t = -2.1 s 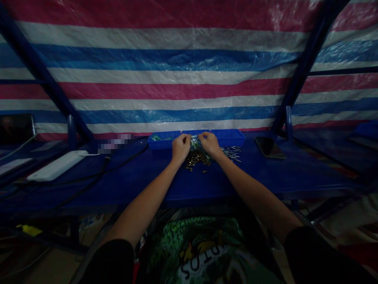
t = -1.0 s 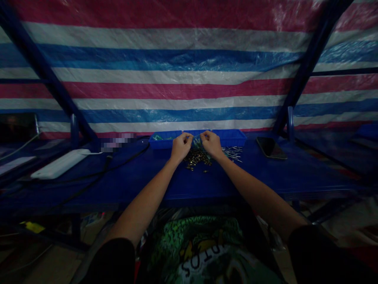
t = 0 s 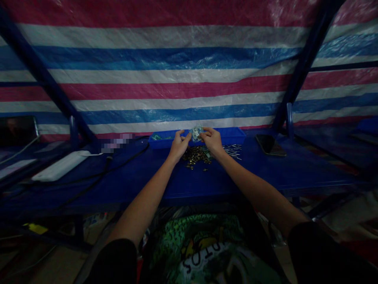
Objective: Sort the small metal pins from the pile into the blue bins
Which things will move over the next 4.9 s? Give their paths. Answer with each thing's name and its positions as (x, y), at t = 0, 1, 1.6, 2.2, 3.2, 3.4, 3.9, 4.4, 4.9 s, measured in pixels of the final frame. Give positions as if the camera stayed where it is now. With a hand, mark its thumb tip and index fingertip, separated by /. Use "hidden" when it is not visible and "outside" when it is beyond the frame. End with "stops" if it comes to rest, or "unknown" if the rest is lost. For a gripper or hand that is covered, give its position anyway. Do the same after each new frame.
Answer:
small green plastic bag of parts: (197, 134) (194, 136) (193, 138) (197, 134) (195, 132) (195, 132) (197, 135) (191, 140) (194, 139)
left hand: (192, 135)/(188, 132) (195, 140)/(195, 137) (188, 139)/(192, 136) (191, 136)/(193, 132) (195, 139)/(196, 137) (193, 138)/(194, 138) (186, 130)/(192, 143) (190, 135)/(191, 138) (196, 140)/(196, 144)
right hand: (200, 134)/(200, 129) (195, 136)/(196, 139) (196, 128)/(194, 140) (198, 133)/(198, 135) (196, 136)/(199, 137) (193, 137)/(195, 137) (197, 137)/(196, 137) (197, 136)/(199, 127) (197, 138)/(198, 131)

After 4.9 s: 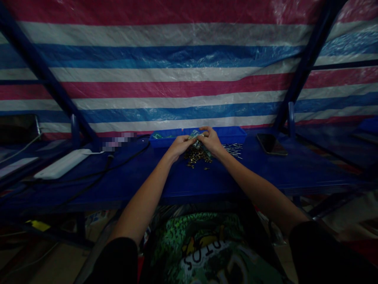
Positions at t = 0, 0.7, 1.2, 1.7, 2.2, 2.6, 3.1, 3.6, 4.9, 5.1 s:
small green plastic bag of parts: (195, 138) (191, 139) (187, 137) (192, 138) (187, 135) (170, 130) hidden hidden hidden hidden
small green plastic bag of parts: hidden hidden hidden hidden (212, 150) (212, 150) (211, 148) (211, 147) (197, 134) (196, 133)
left hand: (197, 139)/(197, 142) (190, 134)/(189, 134) (181, 128)/(189, 141) (191, 134)/(191, 138) (186, 135)/(185, 138) (167, 128)/(169, 133) (173, 129)/(176, 130) unknown
right hand: (197, 137)/(199, 130) (194, 138)/(197, 143) (196, 137)/(194, 135) (196, 135)/(197, 132) (203, 132)/(205, 131) (209, 134)/(211, 135) (207, 145)/(212, 141) (208, 141)/(207, 136) (198, 139)/(201, 142) (197, 139)/(199, 142)

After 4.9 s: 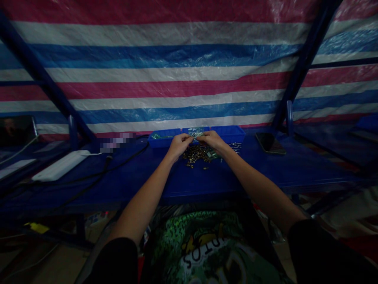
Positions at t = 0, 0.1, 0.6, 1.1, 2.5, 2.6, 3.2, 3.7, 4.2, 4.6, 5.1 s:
small green plastic bag of parts: (196, 134) (195, 133) (197, 135) (202, 134) (201, 136) (202, 136) (198, 137) (196, 142) (195, 139) (193, 139) (194, 134)
right hand: (197, 138)/(200, 141) (196, 139)/(198, 142) (194, 138)/(195, 141) (199, 137)/(203, 140) (204, 128)/(204, 136) (205, 126)/(203, 134) (196, 140)/(196, 135) (194, 139)/(196, 137) (196, 134)/(199, 139) (189, 134)/(193, 138) (196, 129)/(201, 135)

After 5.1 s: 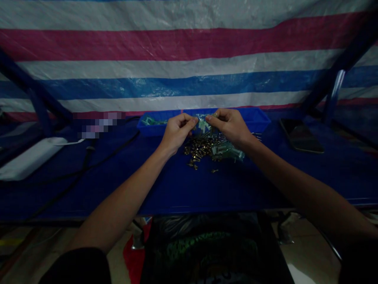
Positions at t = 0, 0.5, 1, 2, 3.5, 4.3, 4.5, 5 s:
small green plastic bag of parts: (202, 125) (201, 129) (203, 128) (205, 134) (202, 136) (196, 132) (194, 130) (174, 121)
left hand: (199, 116)/(196, 123) (196, 119)/(196, 125) (194, 128)/(194, 130) (197, 133)/(196, 131) (193, 133)/(196, 136) (196, 140)/(201, 136) (184, 130)/(196, 138) (170, 116)/(168, 125)
right hand: (205, 115)/(211, 123) (205, 120)/(205, 126) (205, 129)/(199, 123) (210, 127)/(209, 127) (208, 136)/(199, 137) (203, 136)/(191, 125) stops

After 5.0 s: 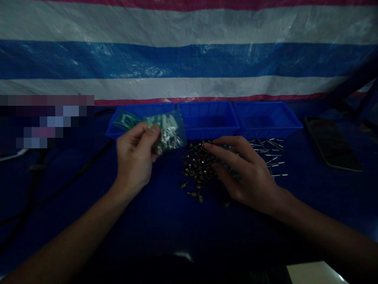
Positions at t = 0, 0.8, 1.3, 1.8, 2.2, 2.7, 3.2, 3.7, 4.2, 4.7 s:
small green plastic bag of parts: (167, 132) (151, 123) stops
small green plastic bag of parts: hidden hidden (235, 165) (228, 157) (208, 176) (207, 161) (210, 173) (213, 165) stops
left hand: (161, 129)/(158, 144) (149, 122)/(126, 100) (151, 126)/(134, 105) (178, 148)/(179, 137) (204, 163)/(207, 160) (198, 158)/(196, 155) (200, 171)/(200, 175) (196, 174)/(202, 178) (193, 162)/(198, 161) (198, 180)/(212, 180)
right hand: (219, 167)/(202, 151) (219, 163)/(210, 153) (240, 169)/(232, 157) (232, 160)/(224, 154) (224, 176)/(214, 182) (228, 164)/(229, 138) (218, 170)/(216, 155) (225, 161)/(227, 167) (227, 183)/(218, 178) (227, 173)/(211, 172)

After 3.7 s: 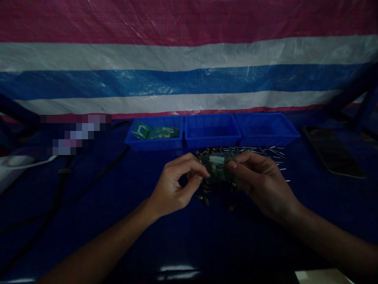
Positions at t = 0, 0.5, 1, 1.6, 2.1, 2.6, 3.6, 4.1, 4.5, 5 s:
small green plastic bag of parts: (218, 167) (217, 165) (218, 165) (213, 181) (174, 142) (157, 125) (161, 133) stops
small green plastic bag of parts: (246, 181) (246, 181) (246, 181) (246, 181) (246, 181) (256, 178) (224, 173) (214, 165) (195, 173) (209, 173)
left hand: (203, 175)/(209, 179) (201, 165)/(204, 165) (205, 181)/(217, 181) (202, 163)/(211, 171) (172, 136)/(161, 131) (163, 131)/(153, 114) (203, 158)/(214, 186) (201, 150)/(200, 182) (194, 156)/(195, 165) (196, 164)/(205, 161)
right hand: (229, 164)/(230, 169) (230, 183)/(223, 179) (230, 172)/(217, 173) (232, 183)/(220, 189) (237, 158)/(230, 152) (252, 179)/(240, 168) (235, 152)/(227, 149) (230, 162)/(220, 159) (208, 181)/(198, 176) (218, 154)/(206, 160)

